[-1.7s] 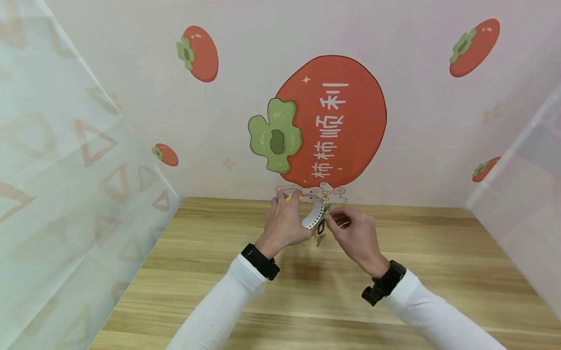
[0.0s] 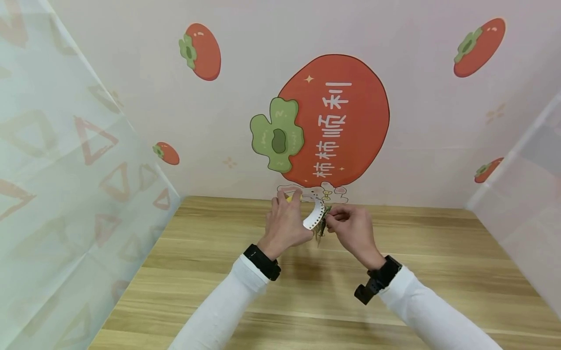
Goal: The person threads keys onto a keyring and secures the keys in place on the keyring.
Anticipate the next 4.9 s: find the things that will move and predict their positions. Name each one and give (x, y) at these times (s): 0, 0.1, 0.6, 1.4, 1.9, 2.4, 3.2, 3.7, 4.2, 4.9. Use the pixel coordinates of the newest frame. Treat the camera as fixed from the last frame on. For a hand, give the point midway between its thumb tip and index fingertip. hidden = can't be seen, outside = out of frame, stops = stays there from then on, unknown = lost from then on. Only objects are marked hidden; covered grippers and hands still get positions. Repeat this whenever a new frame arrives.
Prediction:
right hand: (323, 218) (324, 218) (322, 222) (323, 220) (324, 222) (325, 222) (323, 224) (318, 222) (318, 221) (310, 223)

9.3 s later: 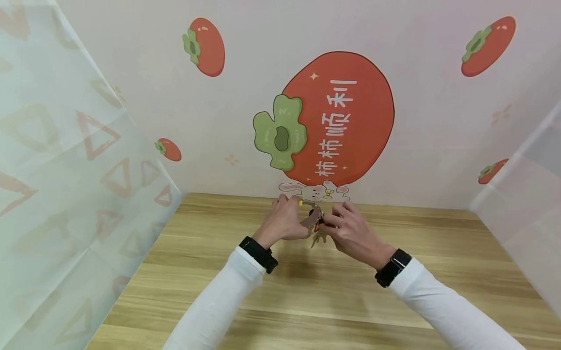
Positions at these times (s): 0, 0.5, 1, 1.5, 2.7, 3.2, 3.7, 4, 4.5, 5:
large metal keyring with yellow grip and tagged keys: (310, 217) (310, 214) (309, 216) (309, 214) (314, 210) (313, 202) (313, 195) stops
left hand: (300, 216) (300, 213) (299, 213) (299, 210) (301, 194) (290, 189) (298, 195) (302, 190) stops
right hand: (318, 230) (316, 228) (321, 228) (325, 224) (315, 198) (324, 194) (328, 189) (329, 188) (327, 196) (329, 195)

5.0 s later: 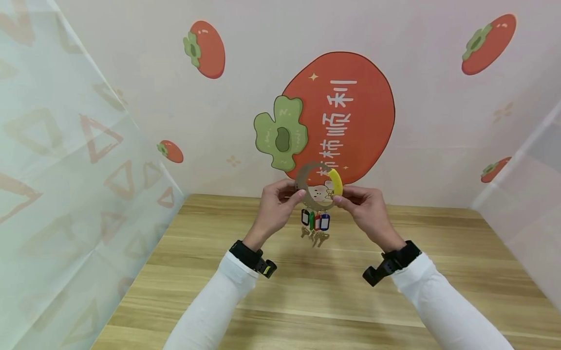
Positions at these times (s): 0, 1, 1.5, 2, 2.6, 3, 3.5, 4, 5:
large metal keyring with yellow grip and tagged keys: (318, 193) (316, 197) (317, 214) (314, 217) (314, 216) (314, 216) (315, 218) (317, 218) (315, 229)
left hand: (301, 191) (300, 198) (301, 214) (299, 215) (298, 213) (298, 213) (299, 214) (300, 212) (296, 227)
right hand: (330, 195) (330, 198) (328, 217) (325, 217) (324, 215) (324, 215) (325, 217) (326, 218) (325, 231)

